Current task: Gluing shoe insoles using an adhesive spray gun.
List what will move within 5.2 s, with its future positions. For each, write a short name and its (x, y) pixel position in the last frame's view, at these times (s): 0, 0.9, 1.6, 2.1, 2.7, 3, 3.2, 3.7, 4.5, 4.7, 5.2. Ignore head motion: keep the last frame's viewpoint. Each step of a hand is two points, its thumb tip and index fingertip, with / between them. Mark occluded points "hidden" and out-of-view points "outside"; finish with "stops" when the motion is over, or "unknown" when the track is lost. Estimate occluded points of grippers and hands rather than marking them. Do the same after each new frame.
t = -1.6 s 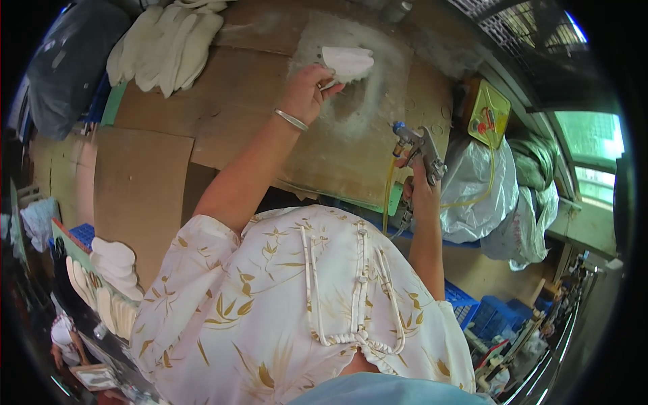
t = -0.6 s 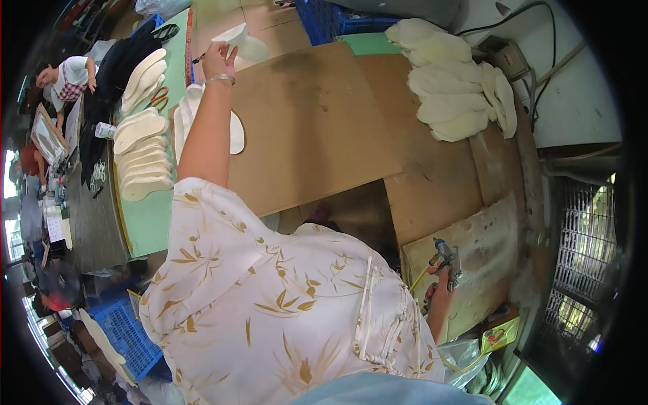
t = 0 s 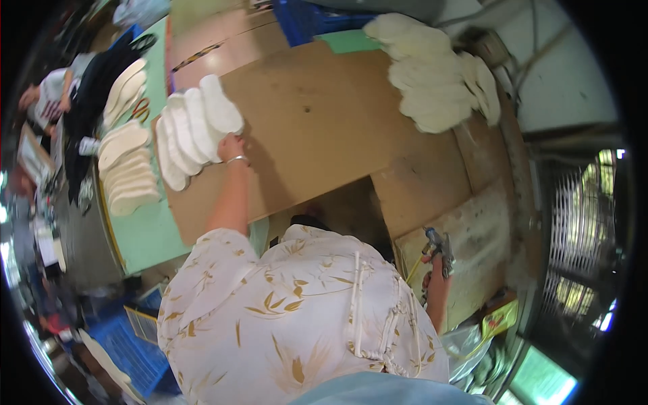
metal adhesive spray gun: (440, 246) (459, 290) (458, 294) (446, 324) (456, 307) (453, 304) (450, 303) (449, 302) (454, 295) (460, 288) (483, 276)
white shoe insole: hidden (430, 106) (518, 125) (473, 231) (459, 239) stops
left hand: (227, 135)/(228, 137) (389, 91)/(387, 98) (527, 120)/(525, 119) (457, 235)/(454, 232) (437, 250)/(433, 250) stops
right hand: (438, 256)/(432, 255) (457, 294)/(452, 290) (454, 296)/(449, 293) (442, 323)/(436, 320) (451, 307)/(446, 309) (449, 305)/(441, 308) (447, 304)/(439, 307) (445, 302)/(439, 307) (450, 296)/(444, 301) (457, 289)/(450, 294) (480, 276)/(472, 279)

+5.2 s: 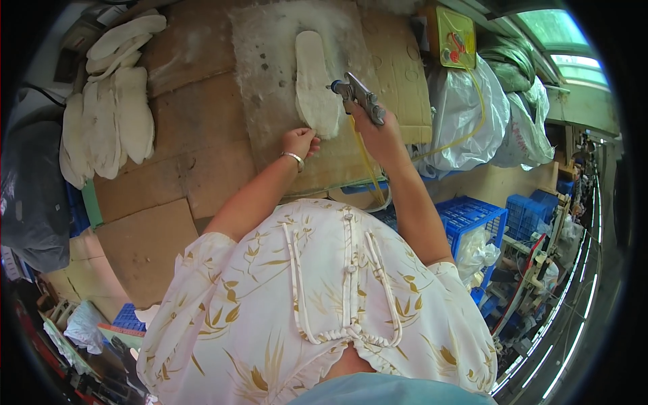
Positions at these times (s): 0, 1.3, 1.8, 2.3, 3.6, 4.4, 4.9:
metal adhesive spray gun: (359, 96) (372, 100) (376, 140) (375, 90) (377, 147) (263, 195) (266, 183)
white shoe insole: (315, 85) (316, 86) (316, 85) (317, 85) (161, 191) (143, 309) (148, 304)
left hand: (314, 131)/(315, 134) (313, 130)/(314, 133) (313, 129)/(314, 132) (313, 129)/(315, 132) (157, 220)/(159, 210) (155, 311)/(156, 312) (164, 269)/(168, 267)
right hand: (353, 107)/(357, 116) (366, 110)/(373, 123) (372, 150)/(378, 159) (366, 106)/(372, 116) (384, 155)/(375, 153) (270, 201)/(273, 199) (270, 193)/(281, 199)

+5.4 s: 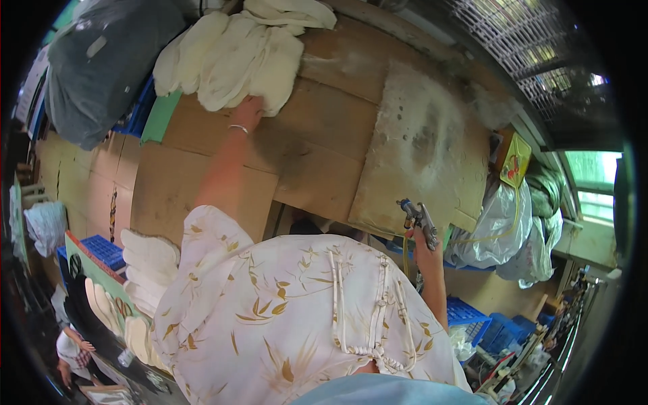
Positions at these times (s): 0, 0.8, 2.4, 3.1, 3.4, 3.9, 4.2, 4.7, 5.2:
metal adhesive spray gun: (420, 221) (431, 233) (479, 186) (480, 153) (477, 161) (467, 174) (460, 184) (451, 203) (457, 203)
white shoe insole: (275, 69) (302, 44) (418, 151) stops
left hand: (261, 113)/(259, 94) (296, 36)/(294, 37) (402, 187)/(400, 190) stops
right hand: (417, 229)/(411, 236) (428, 241)/(422, 244) (474, 194)/(469, 200) (476, 156)/(469, 170) (475, 164)/(468, 175) (462, 179)/(458, 191) (456, 190)/(453, 202) (447, 211)/(444, 217) (453, 209)/(450, 218)

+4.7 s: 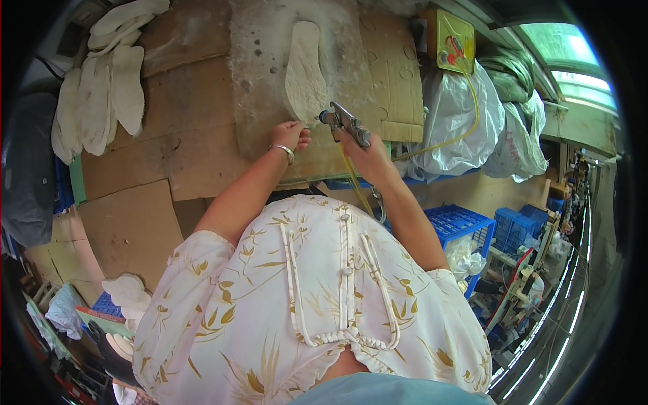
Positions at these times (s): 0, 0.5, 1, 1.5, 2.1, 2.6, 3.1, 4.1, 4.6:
metal adhesive spray gun: (346, 123) (357, 118) (360, 85) (355, 40) (352, 78) (352, 96) (354, 121) (374, 53) (383, 125)
white shoe insole: (305, 75) (305, 75) (304, 74) (304, 74) (306, 73) (305, 75) (305, 75) (308, 70) (175, 88)
left hand: (302, 123)/(304, 127) (303, 123)/(304, 127) (302, 124)/(303, 128) (303, 125)/(304, 129) (303, 124)/(304, 129) (301, 124)/(303, 128) (302, 123)/(303, 127) (307, 115)/(308, 117) (177, 106)/(180, 101)
right hand: (342, 135)/(347, 143) (352, 128)/(357, 139) (355, 95)/(358, 110) (350, 46)/(356, 68) (347, 89)/(352, 104) (346, 107)/(351, 114) (351, 132)/(357, 140) (369, 65)/(365, 77) (391, 136)/(380, 135)

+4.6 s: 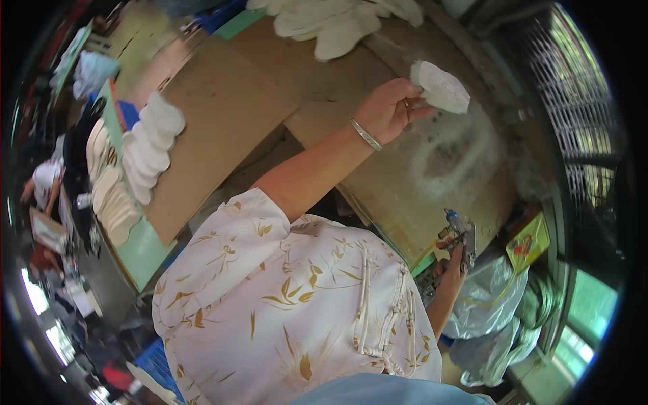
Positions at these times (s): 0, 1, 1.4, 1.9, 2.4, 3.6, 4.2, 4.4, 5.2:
metal adhesive spray gun: (461, 236) (376, 151) (375, 150) (397, 168) (410, 207) (467, 273) (438, 228) (438, 220) (480, 181)
white shoe insole: (441, 87) (159, 89) (177, 97) stops
white shoe insole: hidden hidden (348, 34) (348, 34) (356, 31) (429, 161) stops
left hand: (410, 89)/(415, 90) (165, 96)/(164, 96) (199, 116)/(199, 117) (291, 73)/(291, 75) (351, 47)/(347, 50) (400, 187)/(395, 188) (400, 191)/(396, 193) stops
right hand: (459, 246)/(451, 241) (376, 159)/(373, 161) (376, 158)/(373, 160) (394, 173)/(385, 182) (405, 212)/(394, 217) (457, 280)/(453, 272) (432, 232)/(428, 241) (432, 225)/(429, 233) (473, 182)/(464, 198)

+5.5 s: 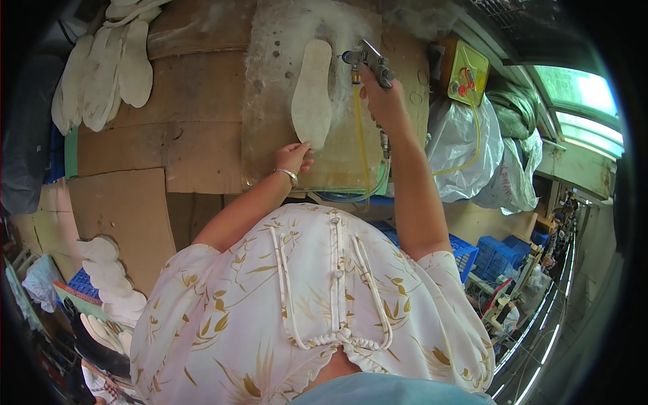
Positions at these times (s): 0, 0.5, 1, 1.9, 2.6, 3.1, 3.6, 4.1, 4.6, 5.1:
metal adhesive spray gun: (371, 62) (372, 84) (372, 124) (365, 146) (380, 76) (390, 140) (337, 158) (257, 161) (235, 158) (240, 160)
white shoe insole: (312, 94) (311, 94) (310, 93) (310, 93) (313, 93) (311, 84) (86, 168) (44, 242) (92, 226) (66, 241)
left hand: (308, 144)/(307, 147) (307, 144)/(307, 147) (305, 144)/(305, 146) (304, 143)/(305, 143) (306, 145)/(307, 145) (304, 117)/(307, 114) (84, 206)/(82, 198) (47, 249)/(47, 250) (111, 230)/(111, 230) (69, 249)/(70, 250)
right hand: (363, 70)/(366, 90) (367, 94)/(367, 108) (367, 133)/(370, 149) (360, 159)/(363, 166) (372, 86)/(373, 105) (391, 153)/(382, 153) (344, 169)/(337, 167) (261, 171)/(264, 170) (240, 167)/(245, 167) (244, 167)/(254, 176)

